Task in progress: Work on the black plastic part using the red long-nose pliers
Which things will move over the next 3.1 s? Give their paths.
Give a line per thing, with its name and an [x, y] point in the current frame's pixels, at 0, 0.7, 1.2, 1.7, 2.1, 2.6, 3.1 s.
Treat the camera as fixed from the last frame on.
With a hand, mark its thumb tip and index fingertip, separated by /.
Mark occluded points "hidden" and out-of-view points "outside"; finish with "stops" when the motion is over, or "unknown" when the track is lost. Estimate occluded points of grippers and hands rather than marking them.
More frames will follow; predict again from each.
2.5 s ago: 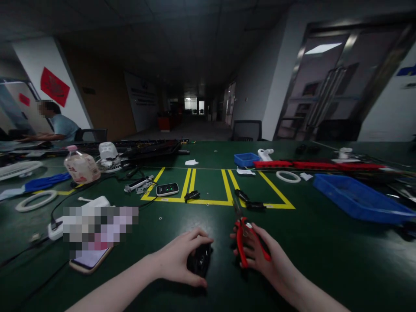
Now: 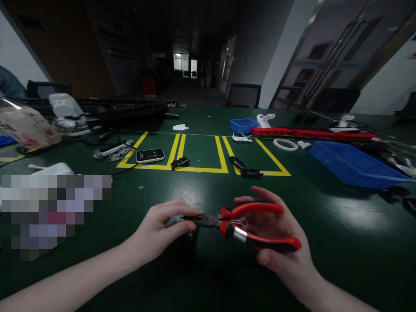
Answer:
red long-nose pliers: [234, 228] [248, 207] [252, 216] [255, 223] [243, 229] [236, 227] [238, 234]
right hand: [261, 256]/[257, 188] [261, 213]/[264, 182] unknown

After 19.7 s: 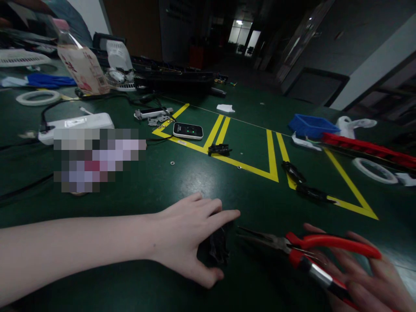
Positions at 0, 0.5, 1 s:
red long-nose pliers: hidden [299, 247] [288, 246]
left hand: [222, 282]/[240, 211] [223, 274]/[217, 228] [228, 286]/[206, 235]

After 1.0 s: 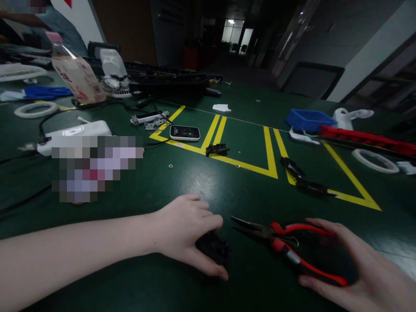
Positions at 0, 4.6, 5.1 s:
black plastic part: [215, 248] [219, 238] [218, 252]
left hand: [230, 286]/[206, 236] [232, 281]/[224, 239] [232, 286]/[230, 256]

